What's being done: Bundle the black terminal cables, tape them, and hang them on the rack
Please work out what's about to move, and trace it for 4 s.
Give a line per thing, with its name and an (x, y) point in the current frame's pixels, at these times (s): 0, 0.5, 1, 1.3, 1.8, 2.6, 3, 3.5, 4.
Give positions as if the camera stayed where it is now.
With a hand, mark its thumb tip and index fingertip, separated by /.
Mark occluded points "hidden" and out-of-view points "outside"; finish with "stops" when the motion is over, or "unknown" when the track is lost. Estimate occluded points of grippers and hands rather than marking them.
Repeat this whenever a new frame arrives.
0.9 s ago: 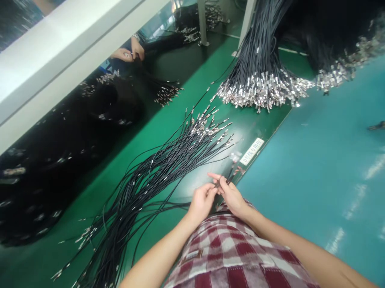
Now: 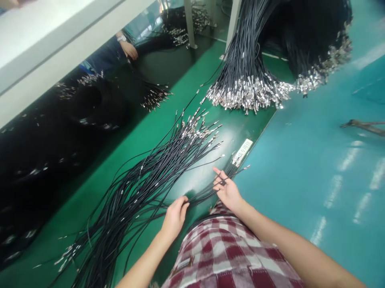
bundle of black terminal cables: (203, 196) (203, 207) (199, 201) (200, 199) (202, 202) (202, 207) (205, 203) (202, 206) (199, 211)
left hand: (187, 203)/(188, 202) (192, 210)/(191, 211) (178, 187)/(178, 188) (185, 207)/(185, 205) (195, 189)/(195, 188) (195, 178)/(194, 173) (199, 194)/(200, 196) (188, 218)/(191, 221) (174, 177)/(175, 178)
right hand: (219, 173)/(215, 171) (216, 177)/(216, 183) (213, 170)/(210, 170) (215, 181)/(211, 168) (221, 173)/(220, 183) (217, 174)/(220, 185) (215, 172)/(211, 172) (218, 175)/(212, 178) (218, 175)/(217, 184)

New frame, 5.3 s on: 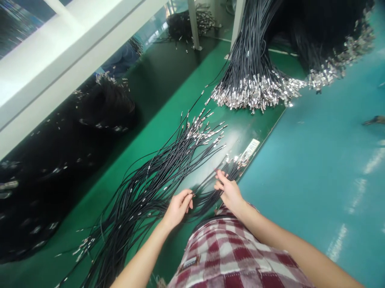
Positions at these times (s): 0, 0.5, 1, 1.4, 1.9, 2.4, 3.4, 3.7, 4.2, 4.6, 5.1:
bundle of black terminal cables: (206, 203) (205, 211) (203, 204) (207, 203) (206, 202) (204, 204) (209, 198) (206, 200) (214, 195) (207, 195) (214, 193)
left hand: (194, 194)/(194, 199) (198, 196)/(197, 201) (188, 185)/(189, 185) (197, 200)/(199, 201) (200, 170)/(202, 171) (193, 164)/(194, 165) (204, 185)/(205, 188) (199, 163)/(202, 163) (211, 178)/(213, 181) (204, 162)/(205, 163) (210, 193)/(209, 196)
right hand: (217, 170)/(219, 174) (220, 177)/(221, 187) (222, 171)/(218, 177) (225, 171)/(218, 170) (222, 170)/(220, 175) (223, 173)/(223, 183) (221, 169)/(218, 171) (223, 168)/(222, 177) (221, 168)/(218, 171) (221, 166)/(221, 173) (220, 167)/(217, 171)

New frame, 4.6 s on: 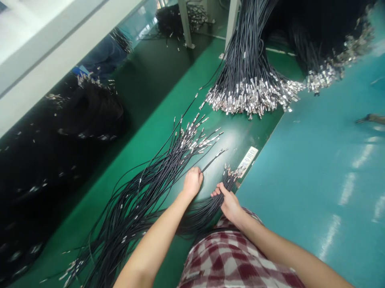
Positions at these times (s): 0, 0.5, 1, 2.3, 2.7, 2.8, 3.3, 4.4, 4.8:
bundle of black terminal cables: (205, 213) (212, 211) (214, 210) (213, 214) (203, 216) (203, 214) (215, 211) (213, 215) (203, 221)
left hand: (201, 172)/(202, 174) (208, 211)/(207, 214) (210, 210)/(211, 212) (206, 204)/(209, 207) (189, 169)/(190, 169) (195, 179)/(196, 180) (208, 206)/(206, 211) (210, 194)/(212, 195) (195, 186)/(196, 186)

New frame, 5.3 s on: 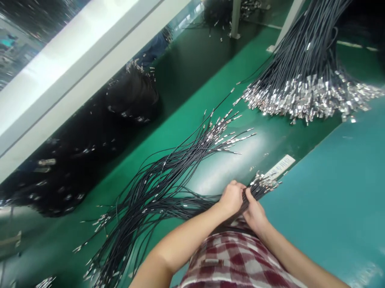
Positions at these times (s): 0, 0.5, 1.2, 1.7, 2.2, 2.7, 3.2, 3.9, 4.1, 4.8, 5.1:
bundle of black terminal cables: (232, 214) (219, 209) (223, 213) (221, 214) (232, 213) (233, 210) (215, 212) (221, 213) (227, 213) stops
left hand: (242, 189)/(248, 190) (198, 155)/(198, 154) (226, 192)/(225, 198) (220, 180)/(217, 177) (240, 189)/(241, 194) (228, 203)/(225, 206) (187, 163)/(187, 165) (231, 181)/(226, 184) (234, 196)/(229, 200) (225, 216)/(218, 220) (227, 220)/(219, 226)

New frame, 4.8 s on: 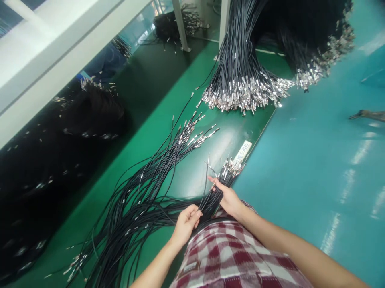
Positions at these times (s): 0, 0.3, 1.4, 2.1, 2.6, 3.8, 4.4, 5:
bundle of black terminal cables: (206, 206) (207, 207) (211, 210) (197, 219) (199, 213) hidden (203, 211) (209, 211)
left hand: (203, 211)/(200, 218) (204, 214)/(201, 223) (203, 192)/(206, 198) (186, 236)/(178, 224) (192, 182)/(193, 177) (171, 184)/(171, 185) (198, 176)/(199, 174) (211, 191)/(211, 193)

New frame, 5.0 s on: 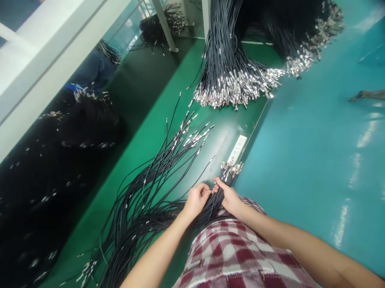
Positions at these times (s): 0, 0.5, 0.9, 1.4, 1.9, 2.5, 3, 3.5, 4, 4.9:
bundle of black terminal cables: (208, 210) (206, 213) (205, 211) (201, 211) (202, 210) (200, 209) (198, 212) (197, 211) (210, 207) (204, 206)
left hand: (209, 190)/(209, 192) (206, 180)/(207, 183) (211, 173)/(209, 176) (195, 172)/(195, 173) (198, 180)/(200, 182) (189, 168)/(190, 165) (174, 172)/(172, 170) (169, 177)/(169, 176) (206, 181)/(209, 181) (196, 201)/(197, 205)
right hand: (216, 177)/(215, 180) (216, 180)/(215, 181) (213, 181)/(213, 185) (210, 181)/(212, 183) (211, 181)/(211, 181) (210, 181)/(212, 179) (210, 182)/(212, 178) (211, 181)/(212, 179) (211, 182)/(212, 178) (210, 178)/(209, 178)

